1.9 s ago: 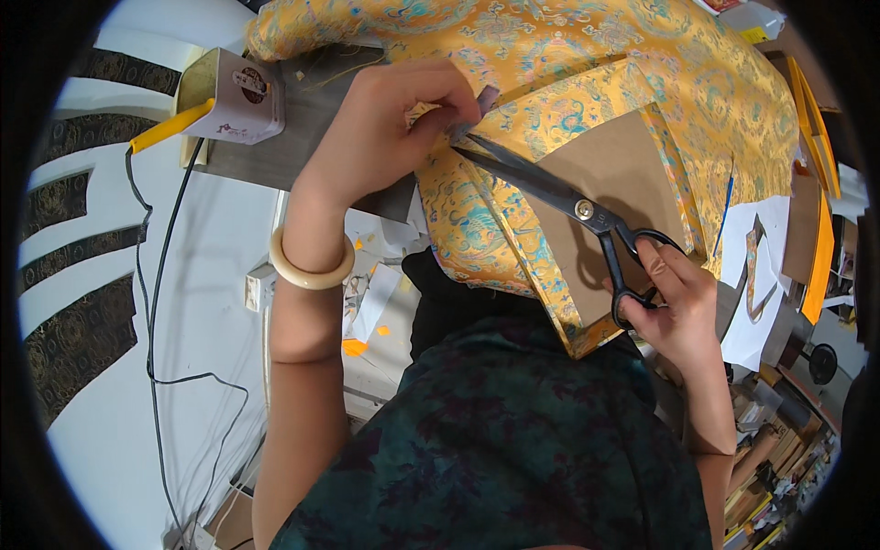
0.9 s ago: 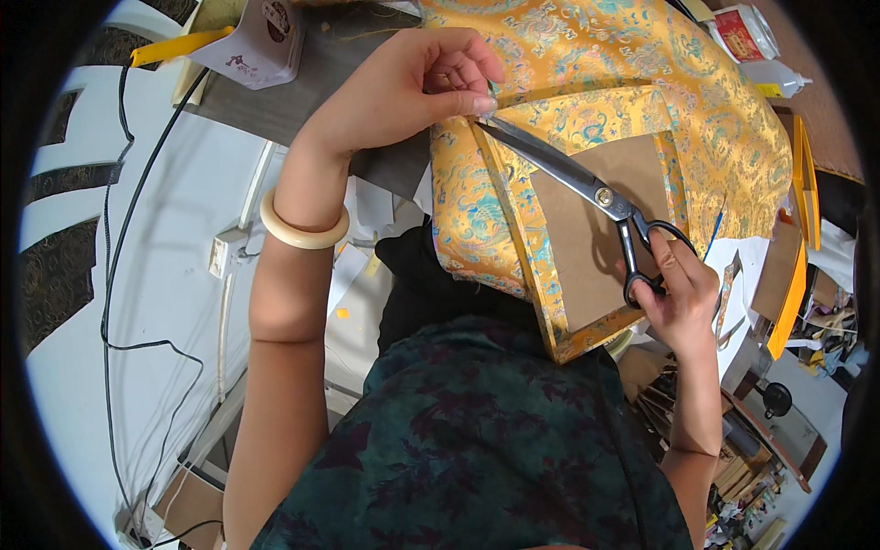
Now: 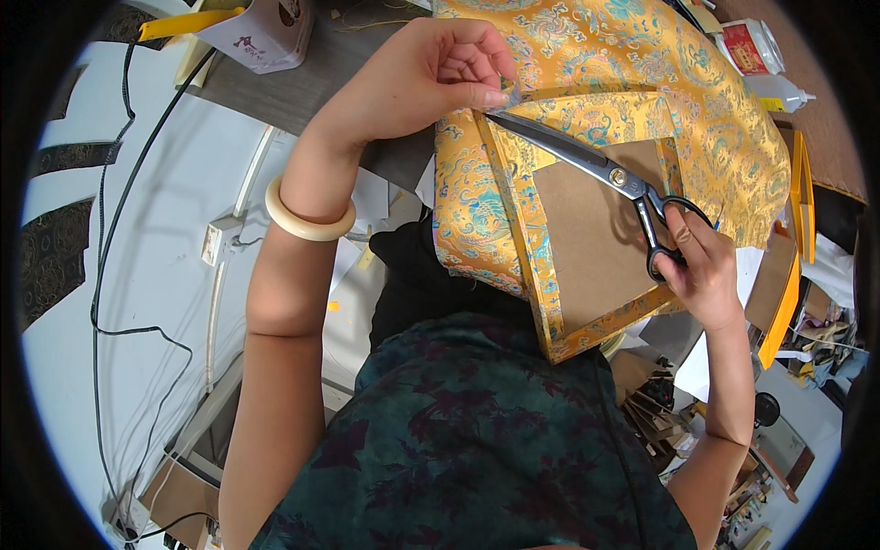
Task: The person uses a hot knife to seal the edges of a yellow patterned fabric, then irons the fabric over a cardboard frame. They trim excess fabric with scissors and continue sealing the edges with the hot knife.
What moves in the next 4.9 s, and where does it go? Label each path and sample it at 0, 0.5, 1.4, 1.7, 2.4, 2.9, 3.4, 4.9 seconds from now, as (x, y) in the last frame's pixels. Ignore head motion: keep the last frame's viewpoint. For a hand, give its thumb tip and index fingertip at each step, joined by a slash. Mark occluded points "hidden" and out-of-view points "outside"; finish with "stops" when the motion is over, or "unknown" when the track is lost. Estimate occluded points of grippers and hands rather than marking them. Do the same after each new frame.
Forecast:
large black-handled scissors: (617, 177) (623, 172) (713, 198) (708, 120) (653, 209) (633, 192) (628, 177) (721, 191)
cardboard box frame covered in yellow brocade: (594, 221) (594, 222) (584, 212) (630, 231) (607, 222) (609, 223) (604, 225) (615, 226)
left hand: (502, 104)/(509, 84) (501, 101)/(506, 79) (507, 140)/(491, 92) (515, 276)/(511, 243) (514, 132)/(498, 134) (517, 134)/(503, 136) (515, 140)/(503, 138) (405, 208)/(401, 192)
right hand: (654, 254)/(666, 207) (668, 251)/(675, 203) (681, 238)/(699, 242) (709, 181)/(730, 174) (689, 263)/(695, 234) (685, 252)/(681, 210) (675, 231)/(677, 191) (709, 230)/(723, 223)

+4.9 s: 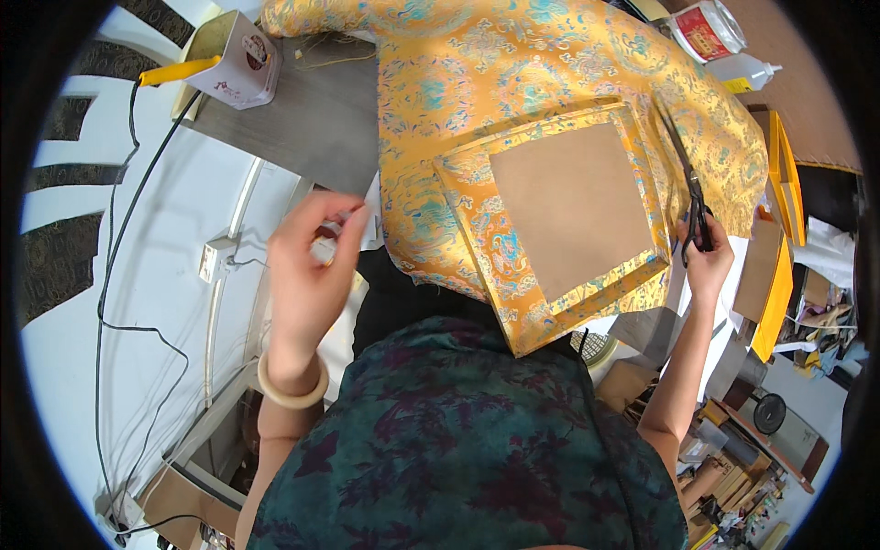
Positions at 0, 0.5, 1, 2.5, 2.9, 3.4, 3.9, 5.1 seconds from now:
large black-handled scissors: (692, 181) (675, 194) stops
cardboard box frame covered in yellow brocade: (558, 220) (563, 223) (558, 216) (436, 192) (475, 203) (479, 195) (494, 192) (509, 179)
yellow-handled hot knife iron: (186, 69) (186, 69) (186, 69) hidden (749, 288) (662, 252) (634, 246) (648, 236)
left hand: (359, 219)/(356, 205) (429, 146)/(431, 145) (400, 138)/(420, 129) (430, 277)/(424, 303) (537, 191)/(534, 165) (553, 173)/(545, 160) (550, 174)/(547, 167) (593, 181)/(575, 184)
right hand: (681, 222)/(696, 213) (675, 233)/(680, 217) (665, 212)/(671, 216) unknown

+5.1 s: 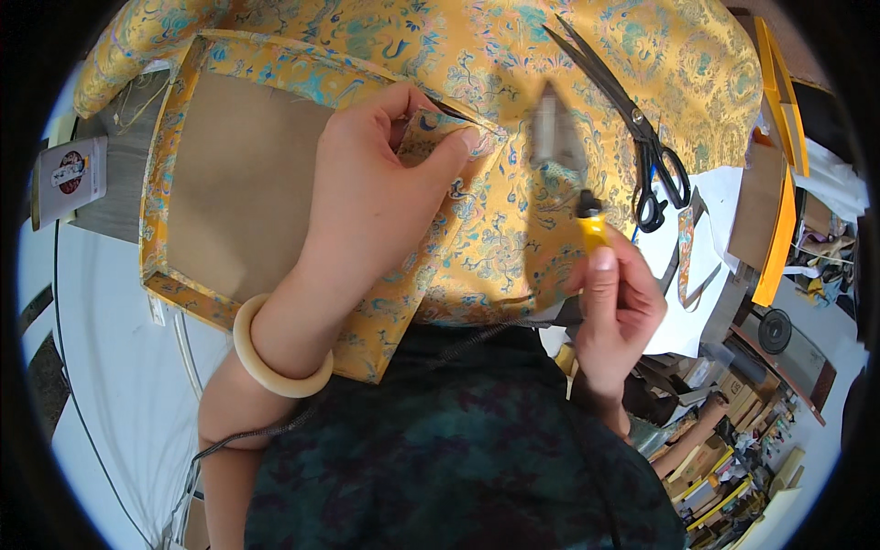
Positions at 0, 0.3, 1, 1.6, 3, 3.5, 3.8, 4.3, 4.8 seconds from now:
yellow-handled hot knife iron: (588, 206) (591, 237) (593, 222) (596, 216) (578, 202) (590, 217) (581, 213) (588, 224) (661, 224)
left hand: (479, 135)/(454, 145) (480, 133)/(461, 142) (478, 138)/(449, 148) (473, 138)/(454, 144) (479, 133)/(456, 142) (476, 136)/(452, 140) (479, 135)/(456, 141) (475, 133)/(456, 139) (415, 207)/(382, 156)
right hand: (593, 256)/(594, 224) (603, 279)/(613, 252) (611, 258)/(618, 242) (617, 248)/(623, 235) (588, 247)/(604, 216) (616, 245)/(621, 238) (605, 242)/(610, 237) (612, 254)/(615, 250) (677, 257)/(672, 253)

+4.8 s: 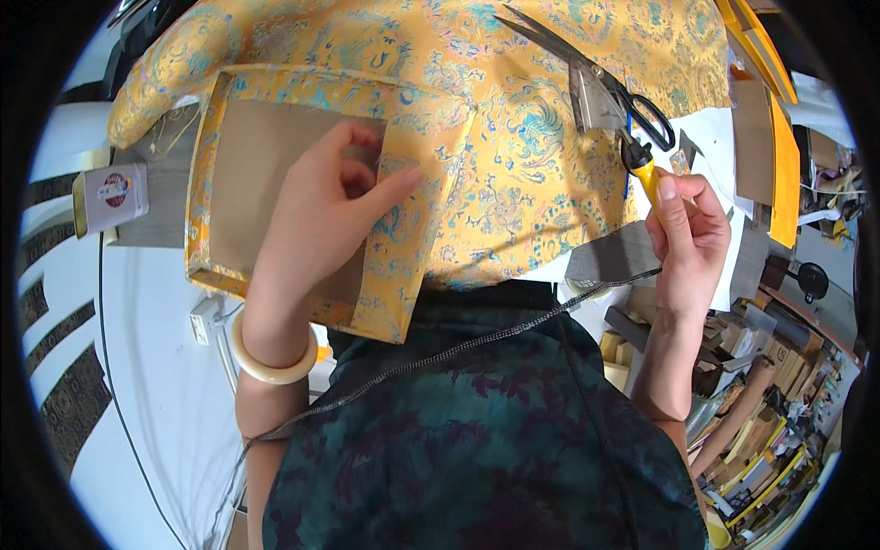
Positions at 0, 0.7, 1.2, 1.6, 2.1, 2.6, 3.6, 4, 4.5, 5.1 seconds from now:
cardboard box frame covered in yellow brocade: (323, 199) (318, 179) (322, 168) (321, 176) (331, 173) (328, 178) (330, 176) (331, 177) (323, 171) (311, 192)
yellow-handled hot knife iron: (637, 155) (610, 216) (585, 273) (552, 303) (549, 318) (555, 306) (550, 311) (544, 314) (561, 290) (540, 280)
left hand: (415, 180)/(385, 147) (396, 264)/(369, 242) (432, 250)/(406, 186) (441, 249)/(444, 193) (438, 249)/(434, 202) (436, 244)/(432, 202) (436, 244)/(427, 202) (437, 246)/(426, 203) (436, 238)/(423, 203) (440, 246)/(424, 208)
right hand: (660, 181)/(655, 180) (631, 245)/(628, 230) (601, 297)/(603, 280) (567, 319)/(575, 314) (564, 324)/(566, 319) (573, 325)/(580, 316) (564, 332)/(570, 320) (563, 334)/(566, 314) (571, 312)/(573, 301) (548, 294)/(562, 283)

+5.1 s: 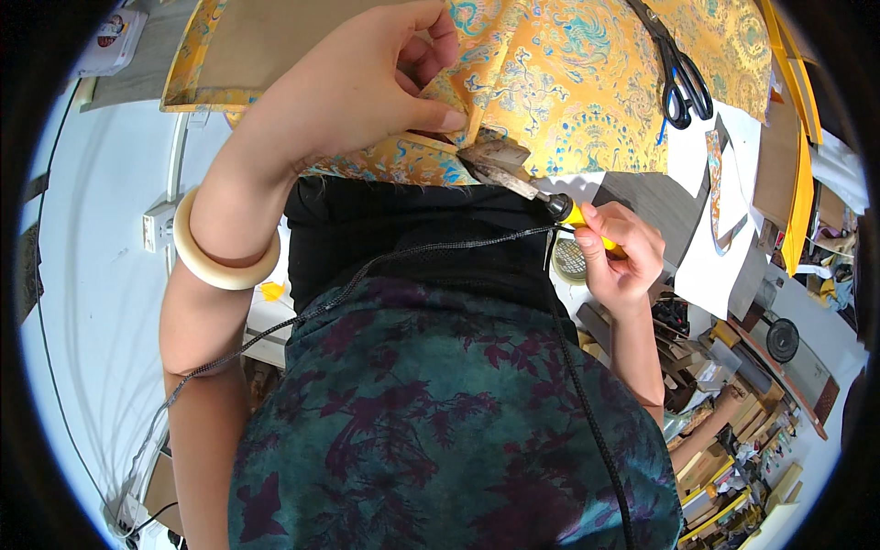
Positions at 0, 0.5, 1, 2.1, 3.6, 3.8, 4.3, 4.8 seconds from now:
cardboard box frame covered in yellow brocade: (316, 21) (321, 17) (319, 19) (304, 44) (316, 19) (328, 22) (338, 22) (344, 25)
yellow-handled hot knife iron: (560, 208) (583, 204) (572, 224) (507, 243) (590, 191) (593, 195) (610, 193) (517, 227)
left hand: (452, 125)/(446, 72) (463, 118)/(450, 72) (460, 123)/(448, 72) (466, 120)/(447, 72) (418, 121)/(393, 72) (410, 154)/(389, 115) (408, 147)/(388, 122) (400, 143)/(388, 127)
right hand: (567, 228)/(585, 217) (606, 229)/(613, 221) (588, 248)/(599, 237) (523, 276)/(516, 287) (610, 226)/(617, 210) (617, 235)/(626, 217) (631, 216)/(624, 226) (529, 258)/(535, 274)

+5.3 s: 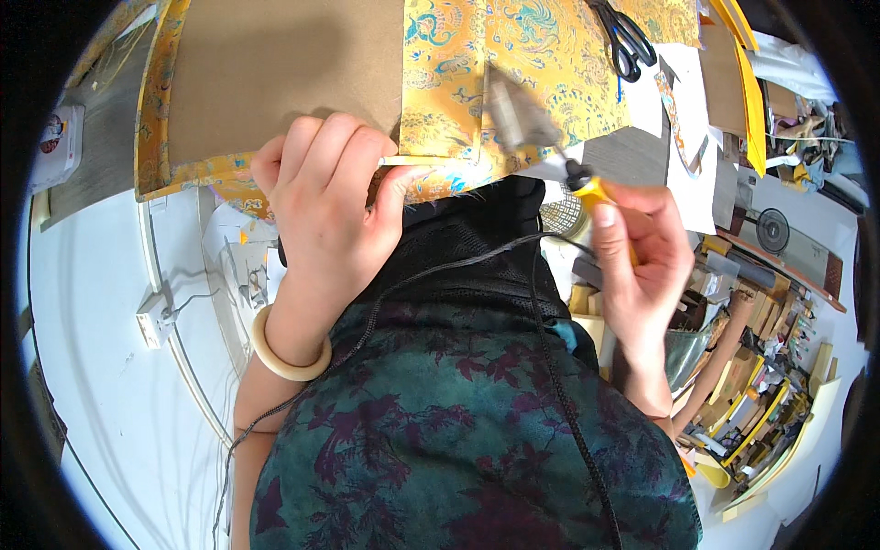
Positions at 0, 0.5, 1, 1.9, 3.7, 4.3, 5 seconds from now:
cardboard box frame covered in yellow brocade: (309, 69) (311, 74) (308, 73) (306, 70) (223, 58) (231, 13) (254, 28)
yellow-handled hot knife iron: (579, 177) (580, 212) (614, 175) (575, 108) (505, 163) (403, 92) (423, 100)
left hand: (401, 167)/(389, 158) (400, 170)/(388, 159) (403, 166)/(388, 156) (404, 173)/(388, 162) (219, 192)/(182, 149) (279, 173)/(166, 120) (282, 168)/(269, 144)
right hand: (592, 214)/(594, 207) (599, 235)/(606, 221) (631, 200)/(637, 190) (606, 128)/(615, 124) (542, 186)/(550, 156) (455, 103)/(449, 76) (458, 110)/(464, 98)

